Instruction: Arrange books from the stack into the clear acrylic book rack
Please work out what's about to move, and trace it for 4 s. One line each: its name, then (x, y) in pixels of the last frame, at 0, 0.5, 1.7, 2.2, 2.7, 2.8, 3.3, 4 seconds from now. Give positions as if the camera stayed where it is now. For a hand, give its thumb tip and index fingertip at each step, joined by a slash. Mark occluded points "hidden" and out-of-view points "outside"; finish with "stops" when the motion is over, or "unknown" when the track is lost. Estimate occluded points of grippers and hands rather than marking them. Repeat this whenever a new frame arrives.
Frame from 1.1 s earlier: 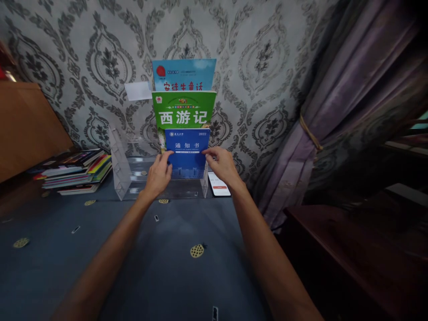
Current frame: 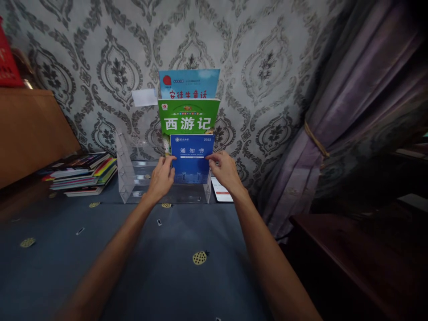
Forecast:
dark military sports magazine (军事体育): (87, 162) (87, 162) (87, 162) (87, 162) (87, 162) (87, 162) (82, 162) (73, 168)
left hand: (172, 168)/(177, 159) (173, 169)/(177, 159) (171, 175)/(177, 168) (127, 180)/(133, 174) (94, 170)/(88, 160) (95, 172)/(89, 162) (78, 173)/(84, 170) (75, 186)/(80, 171)
right hand: (211, 161)/(204, 159) (211, 162)/(204, 160) (213, 168)/(205, 168) (208, 170)/(208, 176) (198, 180)/(200, 185) stops

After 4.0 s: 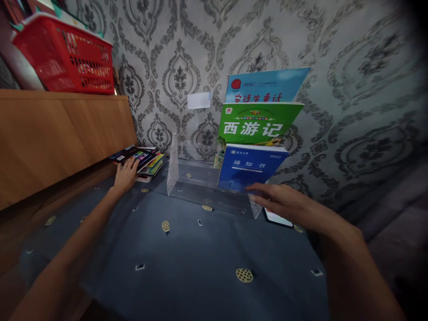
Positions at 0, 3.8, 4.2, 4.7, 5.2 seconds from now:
dark military sports magazine (军事体育): (136, 158) (198, 247) (222, 263) stops
left hand: (136, 172)/(140, 161) (181, 228)/(178, 218) (202, 234)/(201, 233) (206, 234)/(208, 231) (207, 237)/(218, 231)

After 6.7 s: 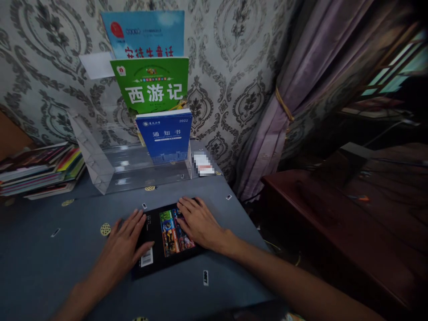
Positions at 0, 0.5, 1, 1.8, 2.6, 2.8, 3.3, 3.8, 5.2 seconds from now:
dark military sports magazine (军事体育): (169, 235) (170, 235) (170, 231) (158, 201) (164, 208) (164, 209) (166, 212) stops
left hand: (150, 239)/(148, 217) (154, 272)/(158, 233) (135, 265)/(159, 248) (128, 200)/(127, 210) (147, 204)/(137, 190) (145, 205)/(135, 191) (140, 206)/(139, 198) (149, 203)/(154, 194) (156, 203)/(162, 195)
right hand: (176, 218)/(175, 205) (177, 219)/(175, 206) (175, 219)/(174, 206) (186, 200)/(179, 201) (184, 197)/(185, 190) (184, 200)/(187, 185) (190, 201)/(193, 191) (150, 219)/(149, 200) (179, 195)/(176, 188)

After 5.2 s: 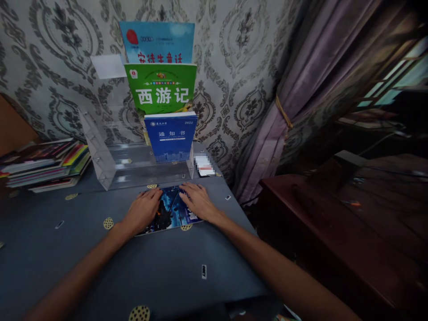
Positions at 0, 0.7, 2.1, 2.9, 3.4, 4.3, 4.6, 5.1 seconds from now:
dark military sports magazine (军事体育): (169, 210) (168, 207) (167, 209) (168, 209) (168, 209) (168, 217) (175, 219) (176, 218)
left hand: (158, 200)/(164, 193) (190, 212)/(203, 207) (153, 187)/(158, 184) (153, 191)/(158, 187) (156, 199)/(161, 190) (162, 213)/(159, 208) (167, 214)/(162, 216) (168, 214)/(165, 212)
right hand: (180, 193)/(178, 187) (188, 181)/(183, 180) (156, 204)/(155, 197) (146, 237)/(132, 237) (162, 234)/(151, 227) (180, 198)/(173, 191) (170, 195)/(158, 190) (170, 195)/(164, 188)

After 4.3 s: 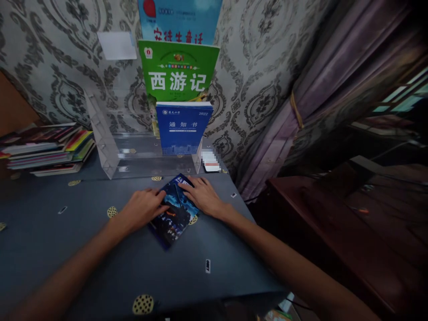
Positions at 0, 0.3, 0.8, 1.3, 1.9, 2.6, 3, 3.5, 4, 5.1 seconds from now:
dark military sports magazine (军事体育): (172, 210) (179, 213) (181, 212) stops
left hand: (167, 206)/(163, 200) (172, 208)/(166, 209) (173, 208)/(169, 205) (173, 208)/(170, 206) (171, 204)/(173, 195) (171, 204)/(174, 195) (170, 203)/(173, 196) (171, 204)/(173, 195) (170, 203)/(168, 190) (168, 201)/(167, 188)
right hand: (185, 192)/(178, 184) (175, 188)/(163, 183) (175, 188)/(168, 181) (197, 195)/(191, 185) (192, 197)/(183, 187) (188, 251)/(185, 226) (153, 247)/(157, 239) (189, 241)/(182, 236) (198, 228)/(192, 217) (181, 189)/(183, 180)

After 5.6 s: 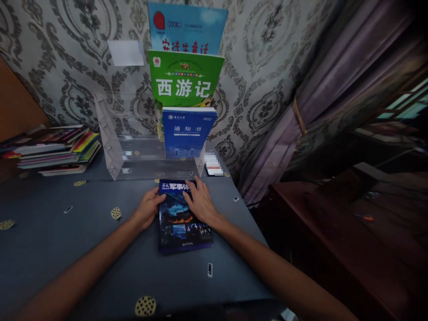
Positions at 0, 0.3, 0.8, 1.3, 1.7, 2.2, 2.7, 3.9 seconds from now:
dark military sports magazine (军事体育): (182, 214) (176, 200) (167, 187) (168, 188) (169, 188) (168, 187) (165, 193) (166, 185)
left hand: (170, 195)/(170, 188) (161, 184)/(162, 179) (133, 172)/(147, 165) unknown
right hand: (184, 191)/(185, 182) (186, 186)/(187, 178) (187, 194)/(182, 196) (181, 198)/(182, 187) (179, 201)/(181, 189) (180, 202)/(181, 192) (179, 206)/(182, 193) (183, 199)/(183, 188)

